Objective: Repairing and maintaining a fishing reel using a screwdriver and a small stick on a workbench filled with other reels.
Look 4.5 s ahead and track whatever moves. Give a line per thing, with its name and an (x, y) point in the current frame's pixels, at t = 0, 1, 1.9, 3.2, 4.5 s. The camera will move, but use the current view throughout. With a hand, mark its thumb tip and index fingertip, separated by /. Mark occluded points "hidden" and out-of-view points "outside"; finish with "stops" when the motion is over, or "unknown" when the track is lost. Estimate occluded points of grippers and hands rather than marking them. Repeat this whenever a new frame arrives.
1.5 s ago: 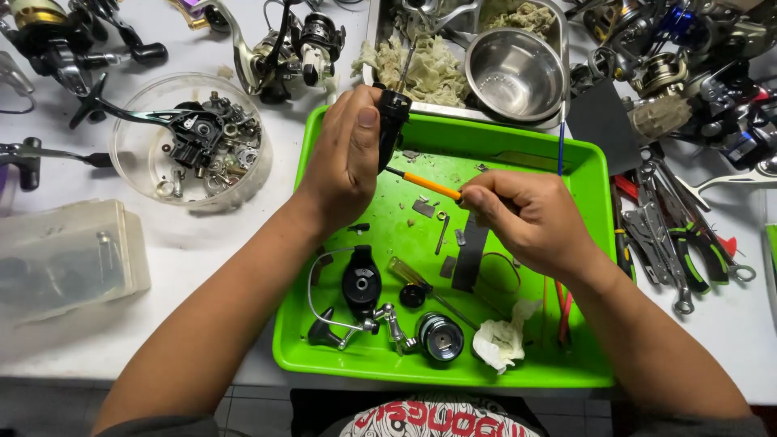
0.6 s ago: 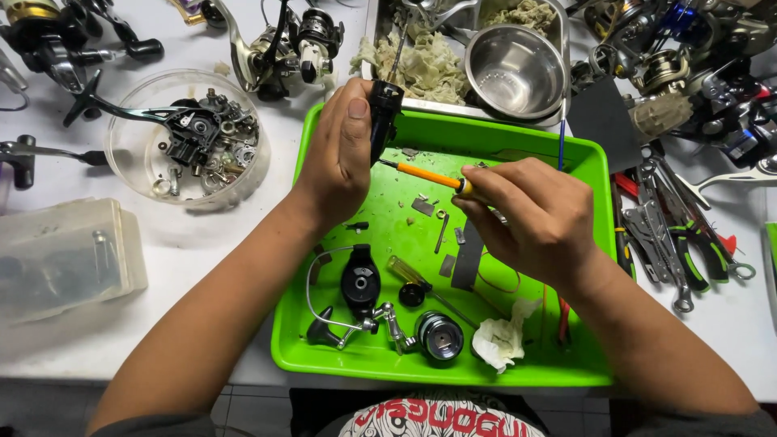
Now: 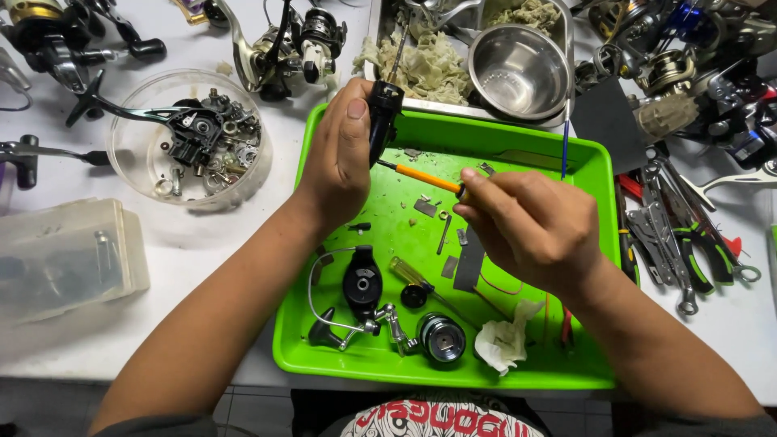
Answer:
orange and yellow screwdriver: (460, 189) (450, 200) (453, 205) (469, 283) (469, 283)
left hand: (357, 102)/(385, 118) (360, 106)/(391, 122) (364, 116)/(385, 123) (404, 117)/(388, 78) (417, 137)/(415, 99)
right hand: (463, 205)/(465, 176) (458, 214)/(443, 189) (456, 220)/(437, 195) (480, 194)/(487, 191) (453, 193)/(450, 182)

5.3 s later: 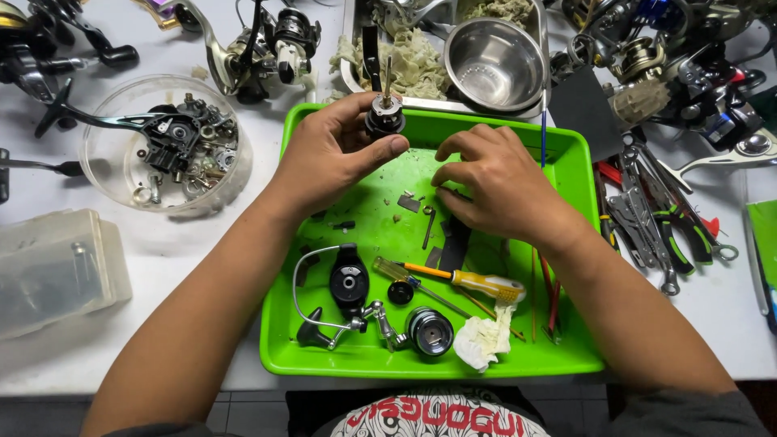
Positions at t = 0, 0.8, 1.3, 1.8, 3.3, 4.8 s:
black fishing reel body with shaft: (385, 119) (378, 114) (378, 114) (378, 113) (401, 146) (411, 159)
left hand: (401, 146)/(396, 101) (398, 136)/(390, 107) (399, 137)/(390, 110) (397, 137)/(389, 104) (413, 169)/(421, 134) (414, 179)/(438, 149)
right hand: (444, 192)/(442, 185) (431, 214)/(431, 204) (433, 205)/(439, 200) (432, 206)/(437, 196) (459, 153)/(445, 150) (445, 137)/(437, 123)

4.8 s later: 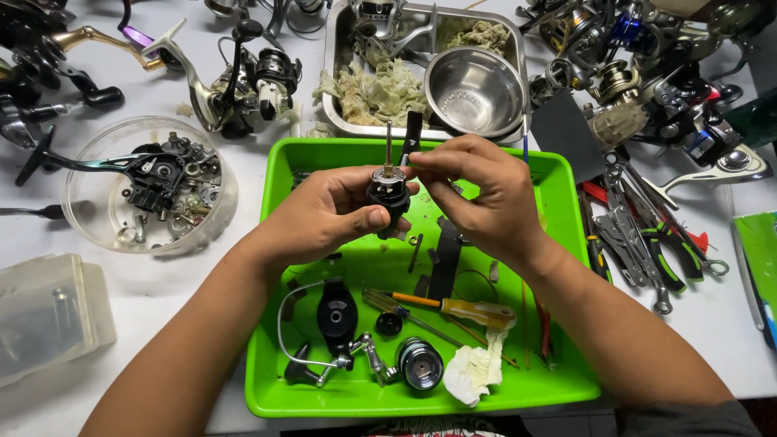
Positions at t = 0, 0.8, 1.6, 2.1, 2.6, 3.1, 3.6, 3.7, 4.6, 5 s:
left hand: (391, 215)/(416, 182) (386, 213)/(414, 190) (392, 214)/(413, 174) (402, 218)/(414, 177) (403, 224)/(414, 180) (404, 226)/(416, 183) (404, 227)/(415, 186) (403, 227)/(415, 185) (403, 228)/(415, 206) (401, 223)/(413, 210)
right hand: (421, 170)/(412, 158) (419, 175)/(417, 159) (424, 173)/(428, 174) (412, 183)/(413, 188) (409, 184)/(408, 191) (409, 184)/(404, 193) (413, 182)/(406, 195) (411, 182)/(405, 195) (402, 191)/(408, 192) (409, 188)/(405, 189)

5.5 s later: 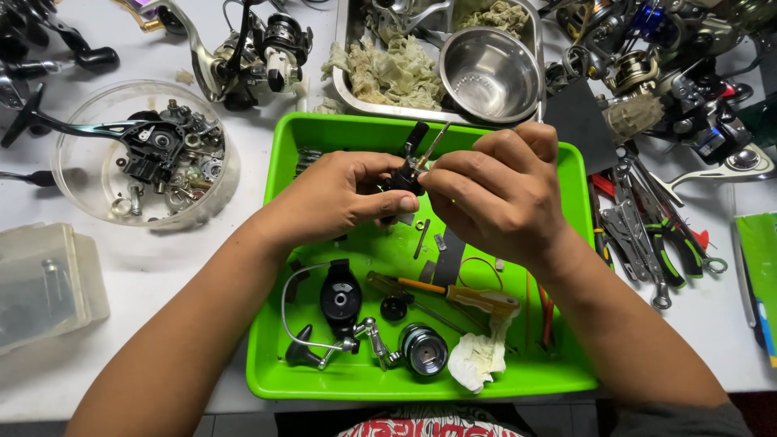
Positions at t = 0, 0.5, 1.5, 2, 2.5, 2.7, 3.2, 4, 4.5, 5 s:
right hand: (425, 177)/(427, 177) (425, 165)/(431, 170) (432, 162)/(444, 168) (427, 167)/(440, 175) (430, 165)/(438, 171) (431, 166)/(437, 175) (430, 168)/(439, 179) (432, 171)/(440, 184) (431, 176)/(437, 185) (427, 176)/(437, 184)

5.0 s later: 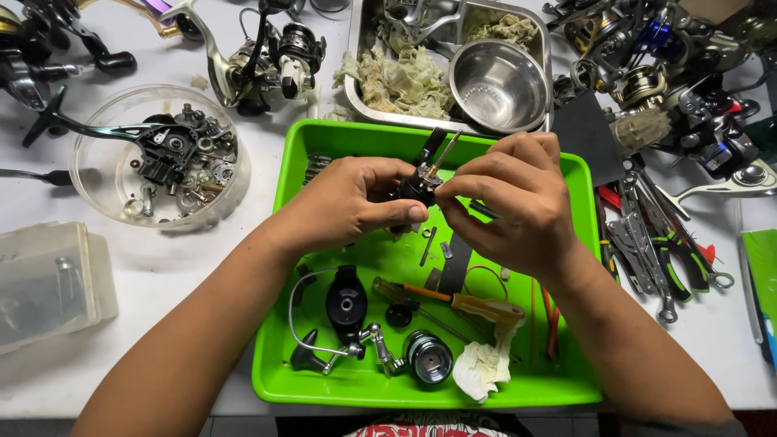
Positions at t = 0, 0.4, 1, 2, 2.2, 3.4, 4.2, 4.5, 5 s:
black fishing reel body with shaft: (416, 189) (415, 187) (416, 187) (399, 189) (398, 180) (397, 136) (367, 108) (362, 112) (377, 116)
left hand: (426, 214)/(427, 200) (426, 213)/(431, 195) (426, 198)/(430, 199) (408, 172)/(427, 176) (403, 162)/(425, 167) (387, 111)/(411, 109) (360, 87)/(368, 80) (353, 93)/(359, 81) (374, 97)/(375, 85)
right hand: (434, 185)/(444, 194) (435, 184)/(444, 194) (432, 183)/(440, 190) (509, 187)/(532, 197) (505, 229)/(508, 183) (545, 273)/(562, 288) outside (769, 253)/outside (532, 314)/(552, 322)

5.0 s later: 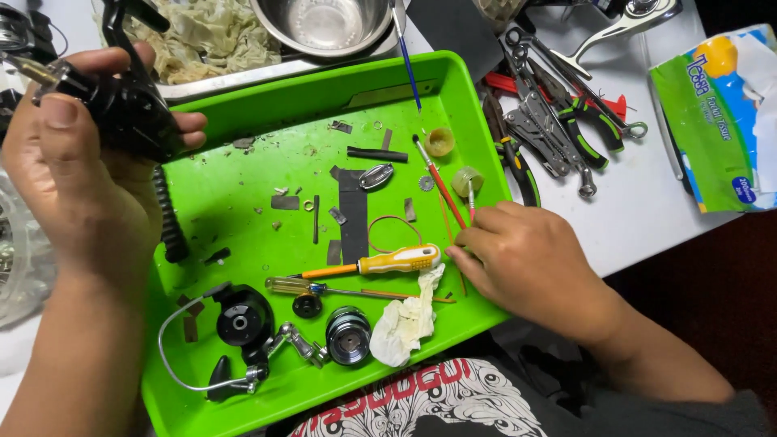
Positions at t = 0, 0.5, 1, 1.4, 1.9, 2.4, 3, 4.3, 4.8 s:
black fishing reel body with shaft: (128, 115) (144, 114) (160, 125) (222, 118) (273, 163) (292, 174) (292, 173) (298, 183) (297, 187)
thin wooden stick: (452, 239) (444, 218) (519, 239) (586, 106) (411, 30) (382, 89) (382, 105) stops
left hand: (70, 104)/(118, 66) (101, 106)/(144, 71) (116, 116)/(170, 78) (161, 84)/(242, 61) (240, 123)/(310, 126) (264, 139)/(331, 141) (263, 137)/(330, 132) (278, 141)/(339, 147) (286, 146)/(337, 165)
right hand: (450, 249)/(472, 250) (462, 230)/(478, 244) (510, 232)/(526, 220) (538, 112)/(555, 49) (354, 73)/(365, 52) (335, 128)/(341, 107) (332, 136)/(338, 118) (340, 131)/(338, 114) (343, 136)/(334, 115)

